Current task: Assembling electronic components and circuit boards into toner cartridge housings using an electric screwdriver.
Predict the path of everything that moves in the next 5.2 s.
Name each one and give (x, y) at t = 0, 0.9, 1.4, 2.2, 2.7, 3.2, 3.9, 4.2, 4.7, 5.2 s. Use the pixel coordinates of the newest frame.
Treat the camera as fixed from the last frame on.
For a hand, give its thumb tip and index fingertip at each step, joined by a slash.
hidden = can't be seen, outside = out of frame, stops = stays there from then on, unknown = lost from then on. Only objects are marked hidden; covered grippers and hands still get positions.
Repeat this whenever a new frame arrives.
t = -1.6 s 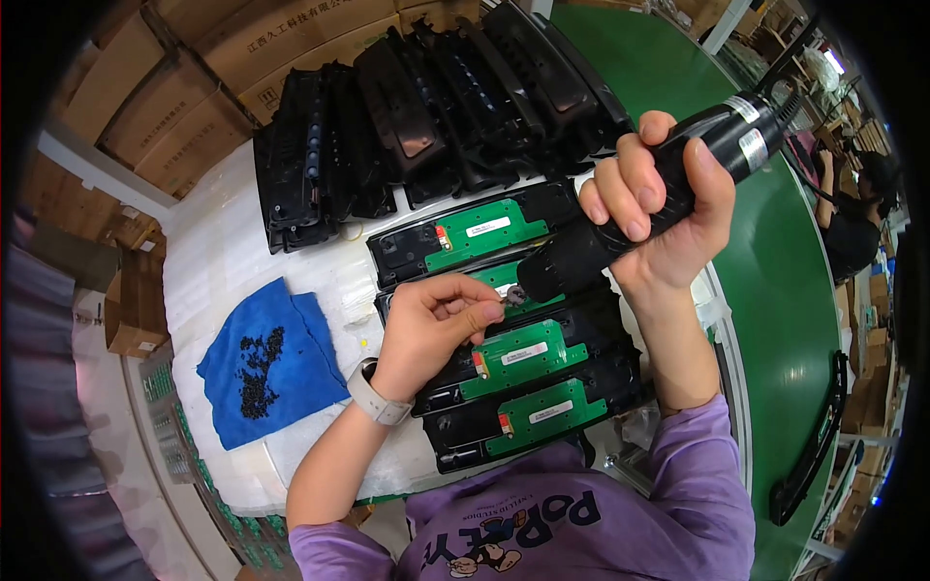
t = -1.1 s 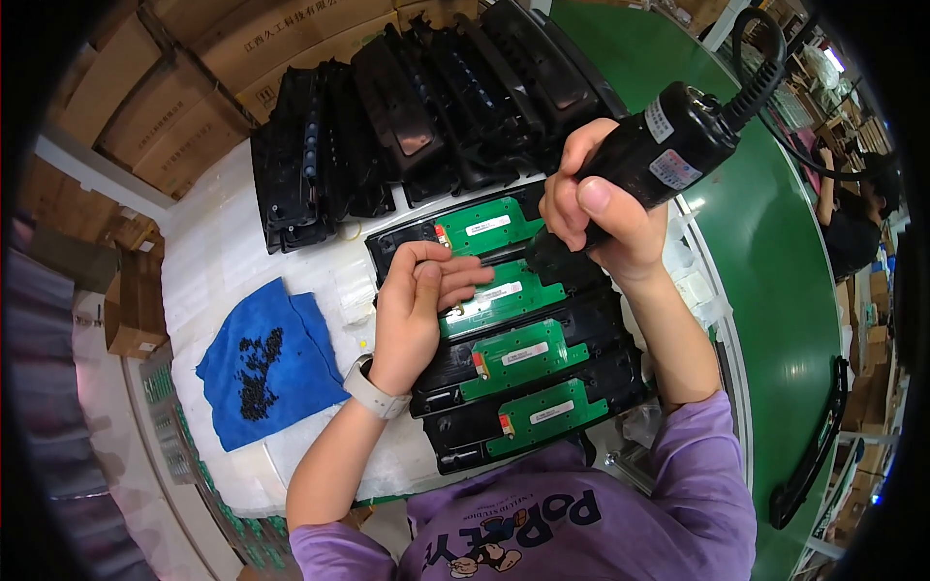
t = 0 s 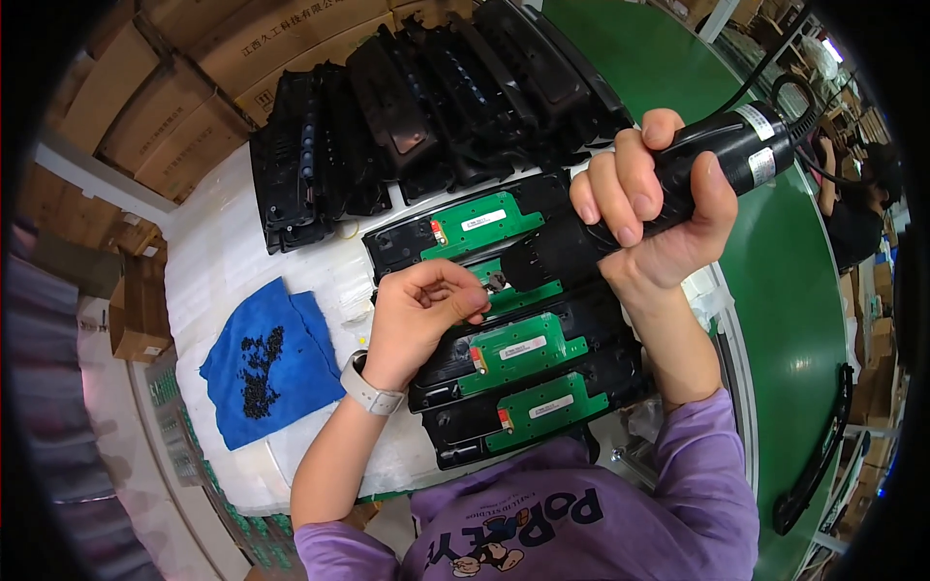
black electric screwdriver: (654, 199) (604, 213) (614, 246) (599, 230) (662, 216) (673, 225) (657, 225) (671, 248) (667, 247) (643, 284)
left hand: (480, 288)/(481, 288) (482, 306)/(480, 292) (447, 320)/(453, 298) (255, 340)/(259, 342) (423, 276)/(436, 281) (460, 305)/(470, 305) (471, 316)/(478, 314) (389, 274)/(408, 262) (397, 269)/(417, 276) (412, 282)/(418, 275)
right hand: (715, 156)/(664, 125) (512, 273)/(528, 238) (576, 294)/(551, 214) (598, 259)/(561, 203) (721, 227)/(639, 170) (757, 212)/(688, 153) (726, 210)/(648, 163) (611, 295)/(594, 245) (598, 292)/(592, 242) (539, 337)/(553, 299)

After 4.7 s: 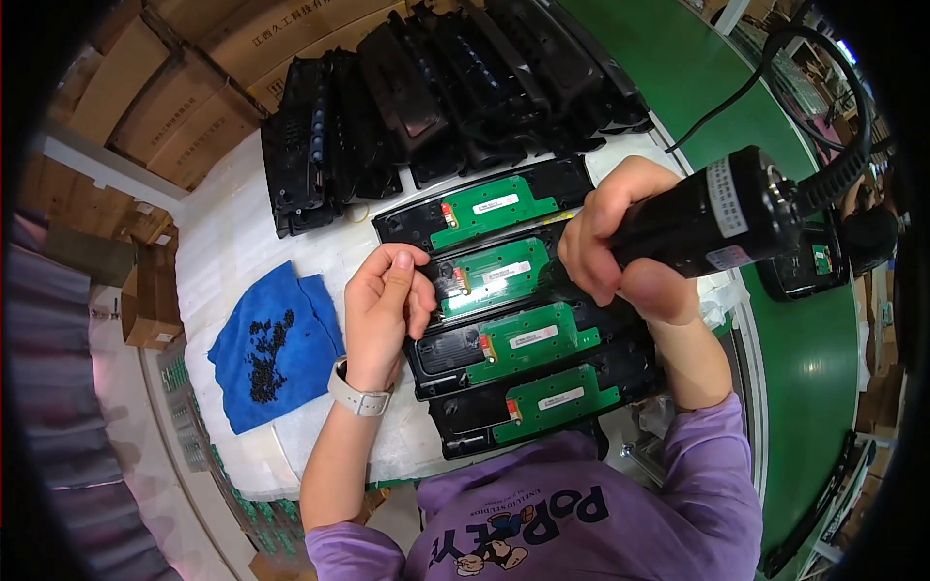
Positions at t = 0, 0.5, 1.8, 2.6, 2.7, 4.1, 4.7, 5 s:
black electric screwdriver: (683, 229) (658, 269) (778, 301) (720, 297) (723, 290) (550, 198) (553, 231) (532, 217)
left hand: (406, 253)/(427, 261) (421, 266)/(427, 259) (432, 309)/(435, 311) (468, 355)/(462, 338) (468, 353)/(461, 337) (389, 267)/(394, 257) (414, 268)/(422, 264) (425, 271)/(426, 259)
right hand: (611, 276)/(605, 223) (549, 322)/(564, 282) (798, 350)/(745, 284) (737, 329)/(677, 281) (740, 322)/(679, 277) (475, 271)/(473, 216) (453, 297)/(466, 260) (449, 294)/(458, 257)

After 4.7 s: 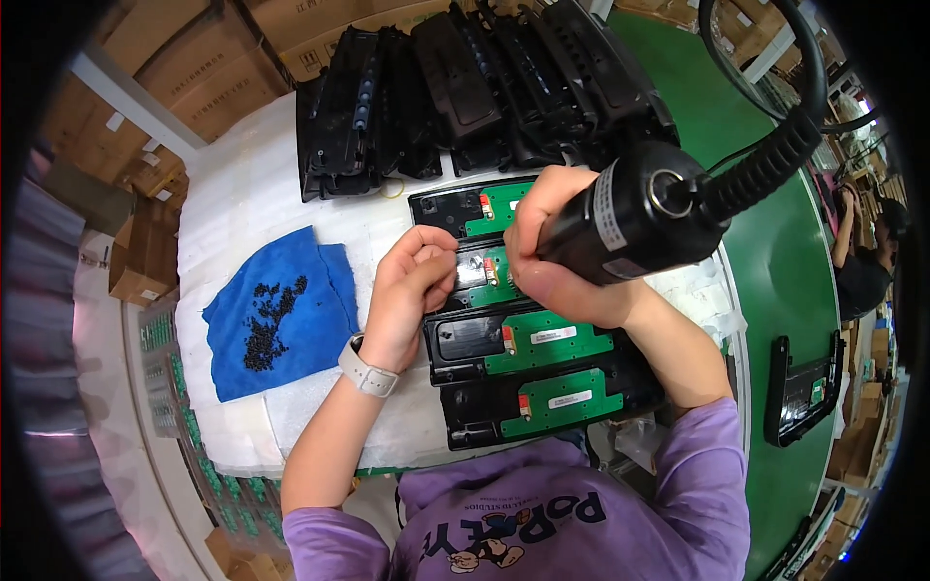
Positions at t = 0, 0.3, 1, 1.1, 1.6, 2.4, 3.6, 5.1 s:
black electric screwdriver: (618, 225) (599, 210) (672, 215) (670, 216) (670, 222) (647, 278) (686, 223) (573, 235)
left hand: (447, 249)/(455, 247) (457, 253)/(459, 243) (502, 305)/(503, 297) (504, 311)/(501, 300) (503, 308)/(498, 294) (421, 235)/(444, 231) (493, 281)/(490, 283) (413, 249)/(401, 225)
right hand: (514, 273)/(533, 239) (509, 269)/(523, 236) (759, 176)/(711, 144) (756, 189)/(694, 152) (743, 166)/(701, 141) (537, 337)/(558, 276) (781, 199)/(735, 154) (481, 289)/(486, 225)

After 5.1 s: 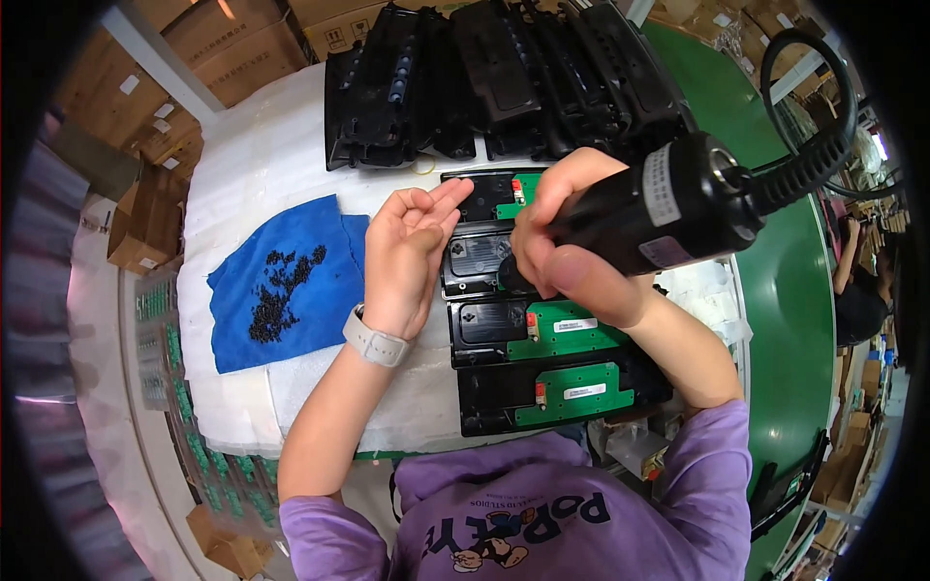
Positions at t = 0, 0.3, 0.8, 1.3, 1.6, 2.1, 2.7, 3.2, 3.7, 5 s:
black electric screwdriver: (636, 218) (586, 252) (608, 216) (695, 216) (703, 200) (714, 203) (724, 205) (756, 226) (750, 222) (818, 258)
black housing with green circuit board: (501, 259) (501, 259) (501, 259) (501, 259) (501, 259) (501, 259) (501, 259) (501, 259) (501, 259) (588, 233)
left hand: (444, 228)/(436, 201) (468, 243)/(460, 214) (466, 225)/(468, 216) (463, 213)/(486, 209) (496, 233)/(532, 229) (516, 260)/(522, 261) (536, 295)/(539, 280) (557, 554)/(646, 508) (545, 560)/(648, 523) (512, 220)/(511, 213)
right hand: (546, 261)/(550, 201) (478, 306)/(491, 279) (499, 283)/(515, 244) (696, 273)/(625, 170) (760, 219)/(674, 151) unknown

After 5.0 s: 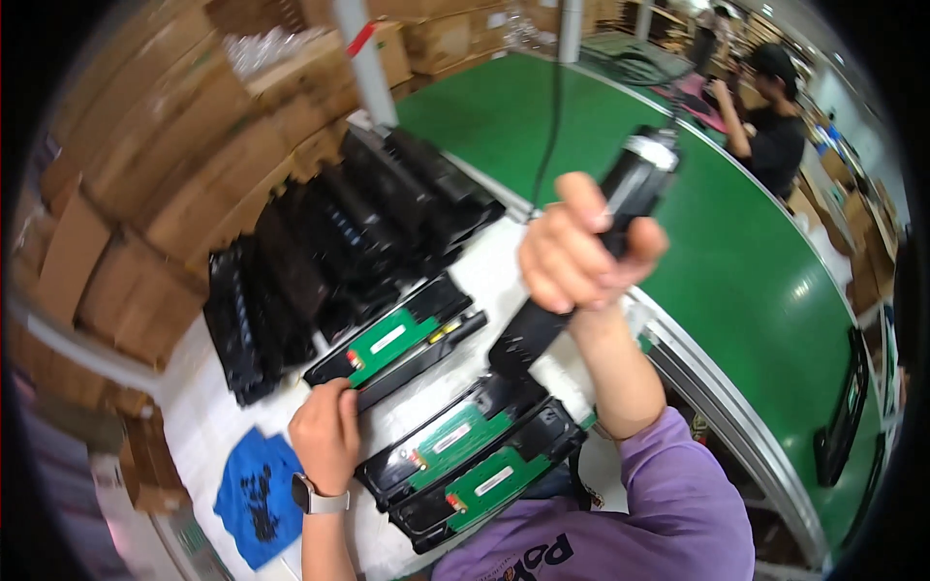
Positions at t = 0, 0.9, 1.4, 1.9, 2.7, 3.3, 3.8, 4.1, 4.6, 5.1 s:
black electric screwdriver: (589, 250) (555, 257) (541, 266) (507, 288) (502, 288) (361, 358) (354, 371) (363, 351) (350, 344) (343, 335)
black housing with green circuit board: (418, 360) (379, 350) stops
black housing with green circuit board: (448, 440) (449, 422) (410, 403) (406, 412) stops
black housing with green circuit board: (488, 484) (486, 467) (452, 443) (444, 450) stops
left hand: (348, 395)/(347, 389) (499, 507)/(462, 449) (464, 480)/(424, 426) (269, 491)/(257, 488) (243, 441)/(253, 439) (356, 422)/(374, 429) (368, 427)/(374, 425) (378, 432)/(377, 426) (343, 415)/(362, 408) (323, 418)/(336, 404)
right hand: (669, 228)/(607, 223) (619, 221)/(543, 228) (622, 224)/(555, 209) (567, 241)/(518, 223) (538, 228)/(506, 212) (398, 295)/(317, 295) (391, 333)/(323, 319) (374, 289)/(315, 297) (337, 325)/(314, 317) (317, 370)/(315, 343)

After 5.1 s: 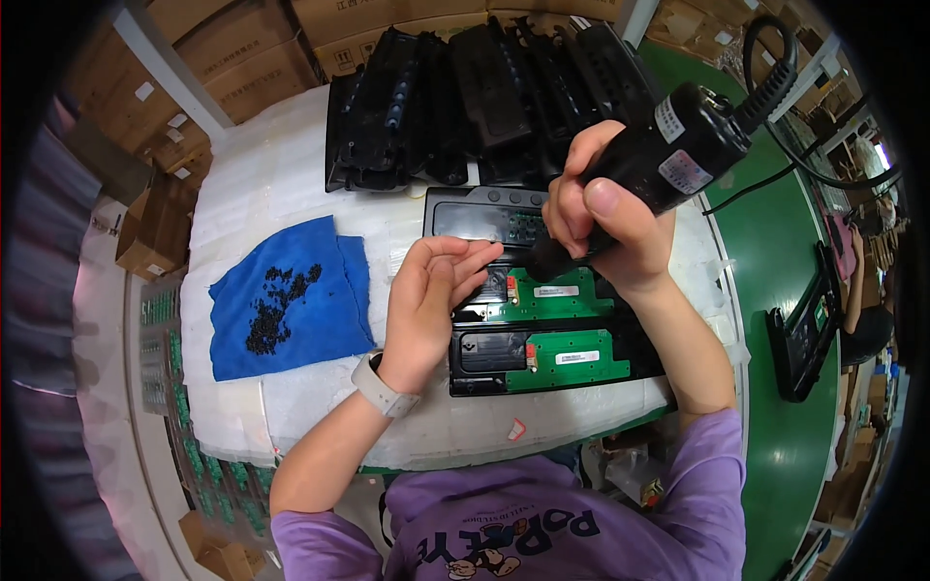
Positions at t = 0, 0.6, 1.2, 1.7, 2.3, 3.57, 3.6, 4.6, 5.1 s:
black electric screwdriver: (642, 177) (594, 185) (682, 199) (668, 210) (654, 208) (650, 222) (658, 217) (655, 195) (648, 225)
left hand: (451, 250)/(471, 245) (469, 250)/(471, 256) (496, 287)/(493, 290) (501, 291)/(498, 295) (495, 268)/(504, 281) (460, 249)/(466, 248) (462, 250)/(467, 249) (453, 247)/(473, 244) (455, 248)/(465, 249)
right hand: (590, 187)/(574, 162) (512, 234)/(530, 206) (769, 156)/(717, 117) (768, 170)/(707, 128) (728, 144)/(672, 123) (721, 212)/(647, 170) (766, 183)/(684, 139) (627, 218)/(598, 192) (576, 289)/(577, 241)

